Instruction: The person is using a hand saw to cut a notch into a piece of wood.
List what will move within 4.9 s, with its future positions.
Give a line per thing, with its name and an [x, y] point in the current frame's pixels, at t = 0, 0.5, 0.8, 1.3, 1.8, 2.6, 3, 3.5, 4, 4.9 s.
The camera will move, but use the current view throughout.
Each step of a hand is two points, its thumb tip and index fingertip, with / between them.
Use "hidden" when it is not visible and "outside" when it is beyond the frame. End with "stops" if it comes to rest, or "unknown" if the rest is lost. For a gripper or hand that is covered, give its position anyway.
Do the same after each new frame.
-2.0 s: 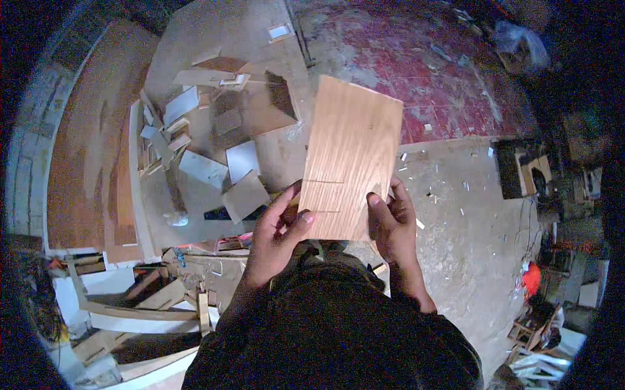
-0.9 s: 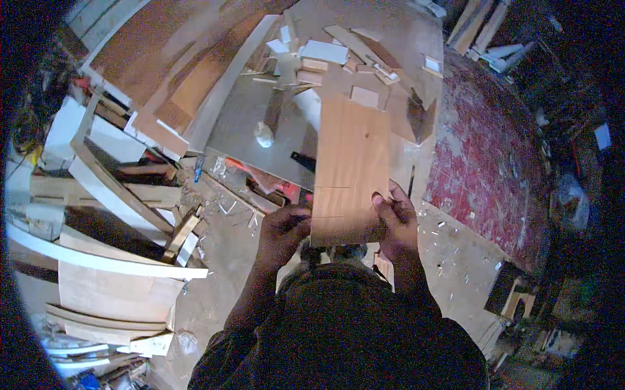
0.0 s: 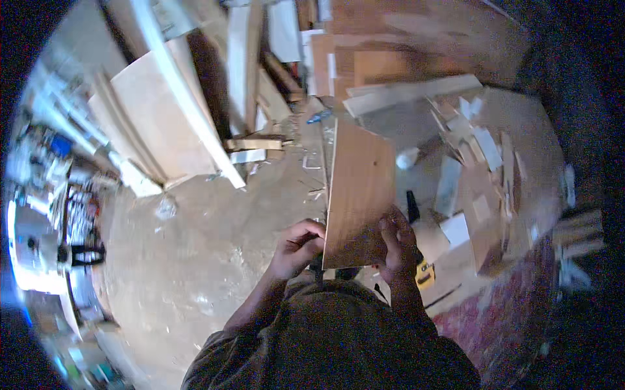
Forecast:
thin wood-grain plywood panel: [358, 195] [289, 235] [244, 267] [248, 270] [406, 162] [465, 196] [465, 194] [407, 178] [389, 167] [387, 241]
left hand: [320, 243]/[324, 234] [285, 291]/[288, 286] [263, 324]/[266, 317] [259, 327]/[265, 317] [284, 267]/[292, 260] [359, 182]/[364, 181] [335, 157]/[342, 156] [375, 193]/[375, 191] [353, 180]/[357, 180] [386, 245]/[391, 236]
right hand: [381, 222]/[382, 207] [325, 243]/[320, 218] [285, 262]/[275, 239] [287, 268]/[282, 244] [417, 194]/[419, 179] [461, 219]/[465, 215] [463, 213]/[466, 214] [410, 211]/[418, 204] [404, 197]/[413, 192] [390, 262]/[391, 253]

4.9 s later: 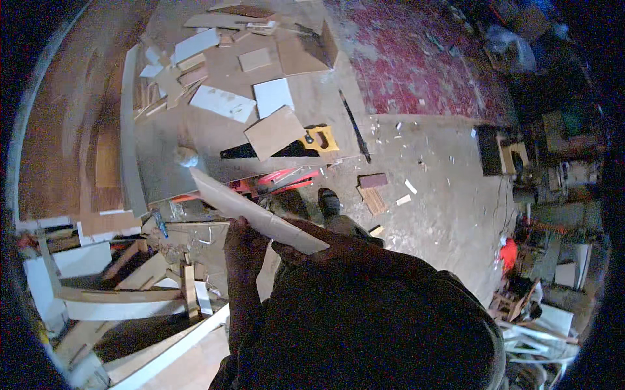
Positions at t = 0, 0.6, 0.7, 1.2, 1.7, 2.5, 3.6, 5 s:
thin wood-grain plywood panel: [259, 214] [225, 214] [229, 217] [248, 181] [265, 154] [206, 200] [205, 190] [180, 184]
thick white stained board: [223, 103] [223, 103] [223, 103] [223, 103] [223, 103] [223, 103] [223, 103] [205, 98]
left hand: [261, 223]/[256, 205] [214, 230]/[211, 223] [222, 234]/[216, 231] [260, 193]/[250, 188] [272, 159]/[269, 163] [210, 208]/[212, 213] [210, 200]/[203, 205] [192, 197]/[187, 196]
right hand: [283, 214]/[276, 205] [280, 194]/[273, 194] [279, 197]/[273, 194] [299, 175]/[291, 166] [317, 159]/[307, 148] [268, 166]/[261, 161] [292, 172]/[288, 171] [217, 113]/[217, 90]

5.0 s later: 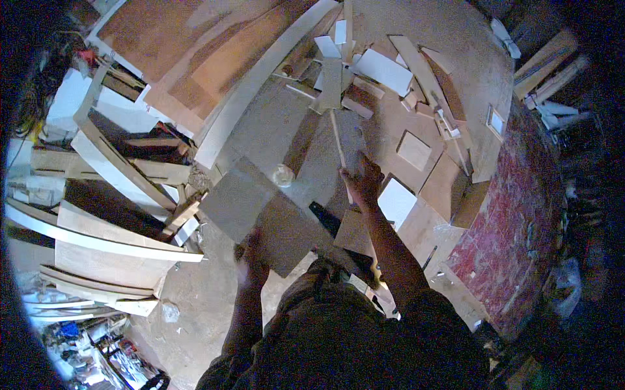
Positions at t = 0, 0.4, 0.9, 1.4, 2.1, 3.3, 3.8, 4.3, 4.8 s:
thin wood-grain plywood panel: [260, 215] [319, 200] [432, 273] [476, 344] [471, 365] [458, 345] [450, 323] [400, 307] [342, 294]
thick white stained board: [349, 151] [390, 197] [476, 286] [494, 356] outside [462, 389] [462, 374] [434, 304] [400, 270]
left hand: [260, 241]/[256, 230] [319, 224]/[322, 217] [417, 308]/[420, 292] [451, 366]/[461, 352] [451, 378]/[460, 362] [460, 345]/[461, 352] [448, 331]/[453, 344] [408, 305]/[430, 309] [343, 291]/[373, 284]
right hand: [344, 174]/[363, 153] [376, 256]/[399, 224] [431, 327]/[464, 316] [454, 370]/[477, 367] outside outside outside/[450, 377] [427, 323]/[437, 308] [367, 263]/[381, 249]

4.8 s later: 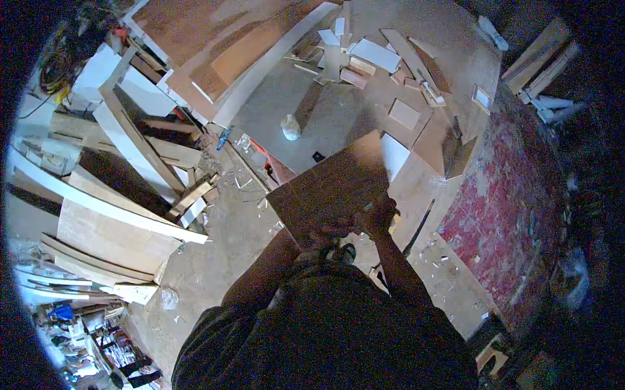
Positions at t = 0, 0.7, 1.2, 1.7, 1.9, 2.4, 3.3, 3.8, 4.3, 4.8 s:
thin wood-grain plywood panel: [330, 189] [340, 201] [411, 232] [401, 220] [408, 230] [394, 231] [451, 263] [457, 269] [452, 261] [453, 263]
thick white stained board: [397, 206] [349, 167] stops
narrow dark hand saw: [418, 230] [418, 230] [418, 230] [418, 230] [418, 230] [411, 228] [469, 291] [481, 294] stops
left hand: [330, 180]/[361, 185] [342, 186]/[361, 196] [383, 200]/[392, 210] [397, 212]/[394, 206] [405, 220]/[402, 214] [395, 220]/[389, 212] [450, 254]/[449, 245] [454, 265]/[453, 259] [445, 262]/[444, 254] [448, 262]/[446, 254]
right hand: [364, 209]/[377, 193] [404, 208]/[392, 199] [406, 259]/[404, 252] [430, 254]/[433, 245] [428, 243]/[429, 234] [396, 252]/[410, 250] [436, 324]/[445, 313] [451, 335]/[454, 318] stops

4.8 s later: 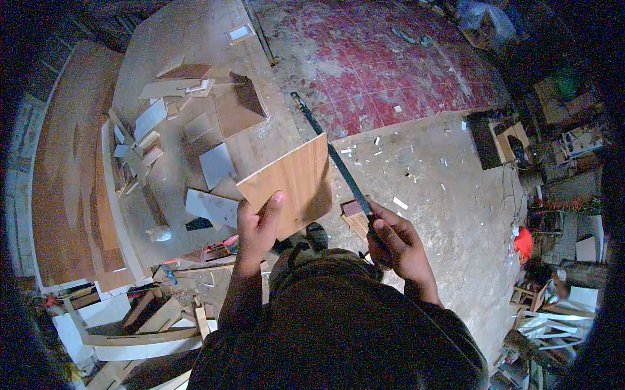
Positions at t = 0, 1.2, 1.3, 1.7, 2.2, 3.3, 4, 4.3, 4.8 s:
thin wood-grain plywood panel: [289, 185] [285, 190] [285, 188] [290, 184] [289, 189] [253, 217] [252, 241] [247, 246] [242, 238]
narrow dark hand saw: [343, 171] [335, 175] [337, 175] [339, 177] [342, 182] [383, 135] [260, 247] [251, 243] [243, 240]
left hand: [278, 195]/[276, 187] [273, 200]/[271, 193] [276, 201]/[272, 193] [280, 201]/[275, 193] [281, 198]/[278, 190] [219, 201]/[214, 187] [219, 217]/[218, 205] [218, 212]/[220, 202] [214, 205]/[214, 203]
right hand: [375, 221]/[362, 203] [373, 222]/[355, 210] [373, 222]/[356, 209] [371, 224]/[357, 208] [368, 222]/[353, 204] [374, 207]/[365, 193] [307, 235]/[310, 226] [300, 230]/[301, 226] [300, 229]/[298, 227]

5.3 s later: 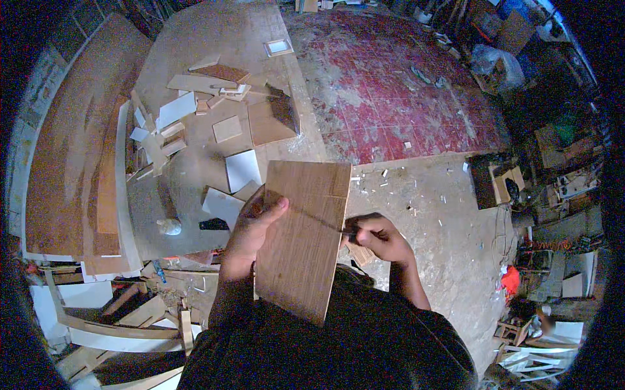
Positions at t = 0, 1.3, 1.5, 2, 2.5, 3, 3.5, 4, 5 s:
thin wood-grain plywood panel: [302, 238] [310, 249] [313, 250] [320, 252] [301, 247] [288, 217] [293, 222] [287, 220] [290, 210]
narrow dark hand saw: [317, 224] [310, 237] [310, 233] [310, 238] [399, 206] [373, 150] [371, 146] [371, 148] [345, 139]
left hand: [285, 200]/[285, 194] [289, 199]/[301, 195] [291, 199]/[302, 191] [296, 201]/[311, 199] [279, 198]/[288, 197] [265, 202]/[262, 192] [295, 222]/[285, 208] [286, 218]/[277, 204] [293, 212]/[279, 198]
right hand: [357, 237]/[349, 242] [346, 250]/[342, 250] [345, 249]/[341, 253] [340, 248]/[334, 244] [373, 244]/[366, 242] [332, 208]/[353, 210] [314, 212]/[337, 215] [320, 210]/[345, 212] [308, 210]/[330, 208]

